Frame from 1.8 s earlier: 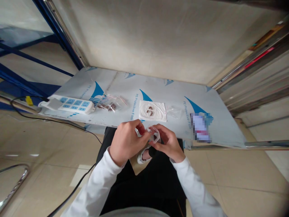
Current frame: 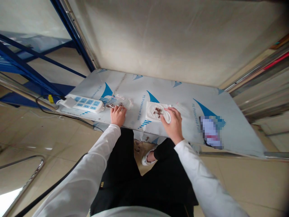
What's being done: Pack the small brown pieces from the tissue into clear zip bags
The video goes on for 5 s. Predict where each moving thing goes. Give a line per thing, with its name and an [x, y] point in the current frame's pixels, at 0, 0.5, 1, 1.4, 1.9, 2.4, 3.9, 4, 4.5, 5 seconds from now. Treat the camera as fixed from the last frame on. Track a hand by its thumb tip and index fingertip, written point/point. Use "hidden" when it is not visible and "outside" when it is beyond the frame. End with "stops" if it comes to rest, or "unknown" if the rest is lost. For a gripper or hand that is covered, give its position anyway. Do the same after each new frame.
clear zip bag: [119, 105] [143, 126] [152, 141] [154, 147] [158, 144] [163, 112] hidden hidden hidden hidden
clear zip bag: hidden hidden hidden hidden hidden hidden [150, 120] [151, 121] [156, 132] [157, 138]
left hand: [126, 110]/[127, 110] [141, 132]/[141, 128] [154, 143]/[154, 144] [158, 146]/[156, 149] [155, 140]/[154, 142] [137, 122]/[135, 124] [146, 126]/[149, 120] [150, 130]/[152, 123] [158, 132]/[158, 132] [158, 137]/[158, 139]
right hand: [162, 115]/[164, 110] [148, 125]/[145, 126] [154, 152]/[152, 142] [157, 150]/[156, 151] [153, 162]/[160, 130] [161, 118]/[161, 111] [150, 114]/[149, 116] [153, 117]/[152, 118] [158, 138]/[153, 129] [159, 139]/[154, 141]

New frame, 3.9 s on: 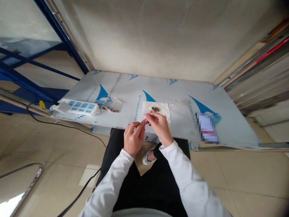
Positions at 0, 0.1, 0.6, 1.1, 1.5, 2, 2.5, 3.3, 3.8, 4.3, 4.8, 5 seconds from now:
clear zip bag: [145, 121] [147, 122] [151, 132] [154, 138] [155, 139] [160, 137] [155, 147] [158, 107] [168, 101] hidden hidden hidden
clear zip bag: hidden hidden hidden hidden hidden hidden hidden hidden [114, 104] [149, 125] [157, 140] [154, 141]
left hand: [142, 127]/[145, 120] [146, 130]/[148, 124] [154, 132]/[154, 132] [154, 137]/[154, 139] [152, 137]/[152, 139] [162, 138]/[160, 145] [153, 140]/[153, 147] [120, 106]/[116, 103] [118, 104]/[118, 106] [139, 128]/[140, 123] [157, 145]/[157, 142] [156, 143]/[155, 144]
right hand: [145, 114]/[144, 116] [149, 117]/[148, 119] [154, 138]/[149, 129] [155, 139]/[150, 141] [159, 136]/[156, 138] [165, 141]/[162, 139] [151, 163]/[154, 131] [163, 108]/[159, 105] [168, 105]/[168, 99] [166, 117]/[164, 118] [161, 146]/[157, 148] [157, 150]/[152, 146]

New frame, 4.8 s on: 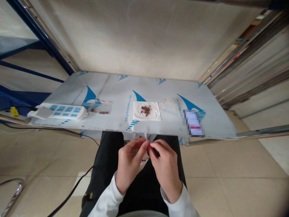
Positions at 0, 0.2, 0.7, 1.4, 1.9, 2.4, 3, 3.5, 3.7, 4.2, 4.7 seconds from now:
clear zip bag: [146, 140] [144, 140] [142, 146] [146, 137] [149, 107] [154, 103] hidden hidden hidden hidden hidden
clear zip bag: [105, 108] [105, 108] [105, 108] [105, 108] [105, 108] [102, 107] [142, 128] [142, 133] [140, 139] [140, 149] [135, 148]
left hand: [146, 144]/[147, 141] [145, 143]/[145, 144] [144, 147]/[143, 152] [135, 132]/[133, 138] [109, 111]/[107, 109] [108, 109]/[108, 109] [138, 134]/[141, 128] [142, 136]/[144, 136] [140, 139]/[141, 139] [140, 147]/[138, 151] [137, 139]/[140, 139]
right hand: [150, 145]/[146, 147] [147, 149]/[142, 146] [147, 148]/[144, 150] [142, 142]/[142, 130] [153, 108]/[150, 104] [156, 106]/[154, 100] [151, 124]/[149, 123] [148, 136]/[145, 131] [145, 141]/[143, 137] [146, 147]/[143, 150] [134, 161]/[138, 131]

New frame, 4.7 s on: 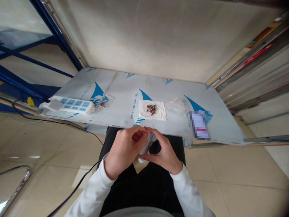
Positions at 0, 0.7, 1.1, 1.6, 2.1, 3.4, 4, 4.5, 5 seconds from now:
clear zip bag: [147, 143] [154, 106] [152, 107] [166, 102] hidden hidden hidden hidden hidden
clear zip bag: [105, 101] [105, 101] [108, 101] [107, 101] [151, 123] [158, 132] [157, 126] [154, 107] [152, 105]
left hand: [146, 136]/[148, 135] [115, 107]/[111, 104] [113, 105]/[111, 105] [111, 105]/[112, 106] [146, 135]/[148, 130] [148, 134]/[148, 136] [147, 127]/[146, 128] [137, 136]/[136, 140] [134, 139]/[133, 143]
right hand: [141, 157]/[146, 128] [158, 109]/[155, 104] [157, 108]/[154, 104] [165, 106]/[165, 100] [155, 128]/[155, 124] [161, 135]/[160, 134] [150, 135]/[152, 121] [157, 108]/[156, 104] [156, 105]/[154, 102]

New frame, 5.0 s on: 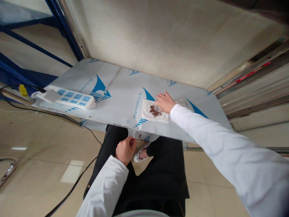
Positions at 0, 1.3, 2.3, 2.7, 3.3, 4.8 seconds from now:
bunch of empty clear zip bags: [182, 104] [186, 106] [138, 88] [114, 99] [109, 96] [113, 100]
clear zip bag: hidden hidden [186, 113] [186, 113] [183, 108] [133, 130]
left hand: [135, 140]/[134, 143] [144, 139]/[143, 141] [130, 106]/[128, 109] [109, 107]/[108, 105] [125, 107]/[119, 99] [133, 135]/[131, 143]
right hand: [160, 107]/[158, 103] [184, 110]/[182, 108] [141, 99]/[137, 96] [115, 104]/[123, 94] [177, 111]/[176, 111] [139, 134]/[143, 135]

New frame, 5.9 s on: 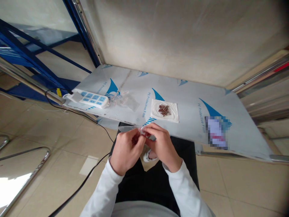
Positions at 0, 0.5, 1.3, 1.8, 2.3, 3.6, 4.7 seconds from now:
clear zip bag: [140, 131] [143, 130] [150, 129] [153, 122] [162, 114] [159, 117] [165, 115]
few small brown pieces: hidden hidden hidden [165, 108] [162, 112] hidden [163, 122]
left hand: [142, 136]/[139, 147] [134, 126]/[134, 130] [156, 133]/[152, 125] [159, 125]/[154, 119] [168, 118]/[164, 111] [164, 117]/[160, 112] [164, 109]/[163, 110]
right hand: [143, 135]/[139, 133] [151, 131]/[145, 124] [161, 120]/[159, 118] [166, 108]/[163, 108] [164, 114]/[160, 113] [169, 113]/[167, 112] [171, 115]/[172, 113]

